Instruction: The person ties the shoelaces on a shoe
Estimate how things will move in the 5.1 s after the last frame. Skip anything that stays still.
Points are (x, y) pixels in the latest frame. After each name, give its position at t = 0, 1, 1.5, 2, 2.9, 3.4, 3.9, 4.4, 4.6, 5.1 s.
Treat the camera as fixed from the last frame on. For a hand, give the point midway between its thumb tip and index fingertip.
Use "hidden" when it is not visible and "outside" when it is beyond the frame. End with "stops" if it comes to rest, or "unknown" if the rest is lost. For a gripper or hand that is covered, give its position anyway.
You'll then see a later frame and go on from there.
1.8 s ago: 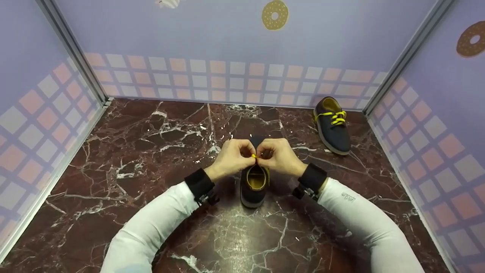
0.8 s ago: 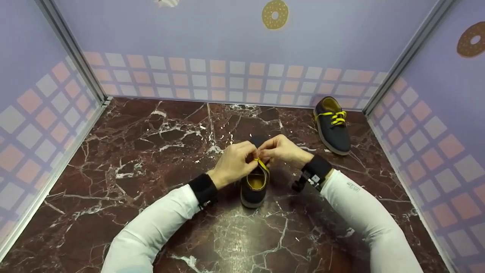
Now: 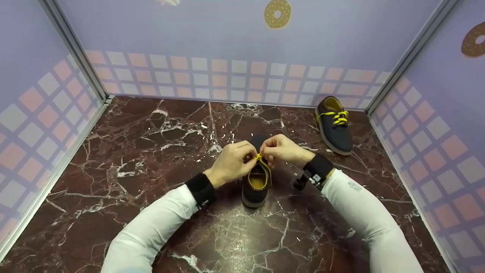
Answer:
dark sneaker with yellow laces: (257, 172) (256, 171) (257, 169) (257, 169) (258, 167) (250, 160) (241, 150) (234, 139) (231, 135) (229, 132)
left hand: (252, 155) (251, 153) (244, 157) (241, 160) (247, 151) (241, 147) (232, 137) (228, 124) (225, 120) (225, 117)
right hand: (260, 152) (259, 148) (268, 152) (268, 156) (263, 150) (256, 144) (246, 134) (240, 124) (238, 119) (234, 116)

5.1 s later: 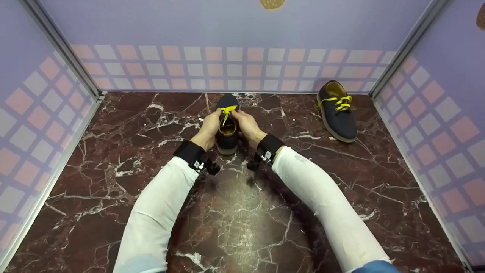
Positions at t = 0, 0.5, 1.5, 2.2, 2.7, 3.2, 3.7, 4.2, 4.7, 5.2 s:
left hand: (222, 109) (219, 106) (245, 110) (263, 128) (267, 135) (273, 143) (275, 152) (277, 156) (274, 155) (274, 154)
right hand: (232, 107) (235, 108) (251, 112) (273, 107) (303, 104) (331, 102) (336, 111) stops

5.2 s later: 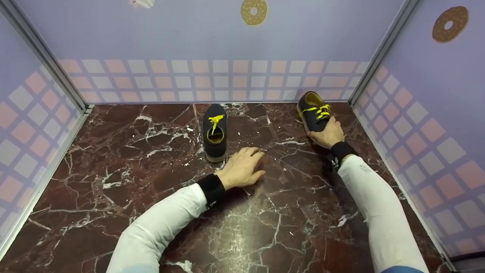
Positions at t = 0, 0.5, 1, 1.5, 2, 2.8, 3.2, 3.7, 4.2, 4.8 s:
dark sneaker with yellow laces: (316, 118) (311, 120) (305, 122) (299, 124) (293, 128) (282, 136) (278, 140) (275, 146) stops
left hand: (261, 159) (261, 156) (259, 148) (257, 142) (254, 140) (253, 136) (252, 133) stops
right hand: (318, 121) (313, 124) (309, 126) (306, 128) (302, 132) (294, 139) (290, 143) (285, 147) (284, 150) (283, 150)

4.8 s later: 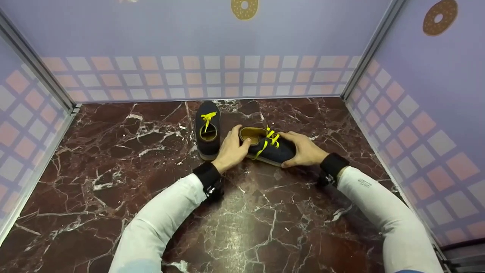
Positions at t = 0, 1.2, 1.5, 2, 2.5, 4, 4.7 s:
dark sneaker with yellow laces: (268, 146) (260, 149) (261, 153) (261, 157) (258, 158) (257, 158) (254, 155)
left hand: (243, 129) (242, 139) (248, 149) (253, 155) (252, 158) (248, 149) (244, 147)
right hand: (276, 146) (275, 143) (276, 140) (271, 138) (265, 138) (267, 155) (269, 141)

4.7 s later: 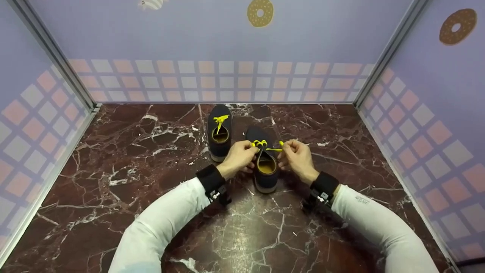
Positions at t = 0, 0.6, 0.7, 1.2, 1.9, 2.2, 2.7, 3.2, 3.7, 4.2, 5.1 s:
left hand: (254, 150) (251, 139) (251, 136) (251, 126) (268, 128) (272, 132) (271, 133) (264, 137) (264, 129) stops
right hand: (280, 145) (275, 139) (278, 135) (282, 126) (270, 125) (269, 125) (262, 124) (265, 123) (272, 130) (265, 136) (260, 133)

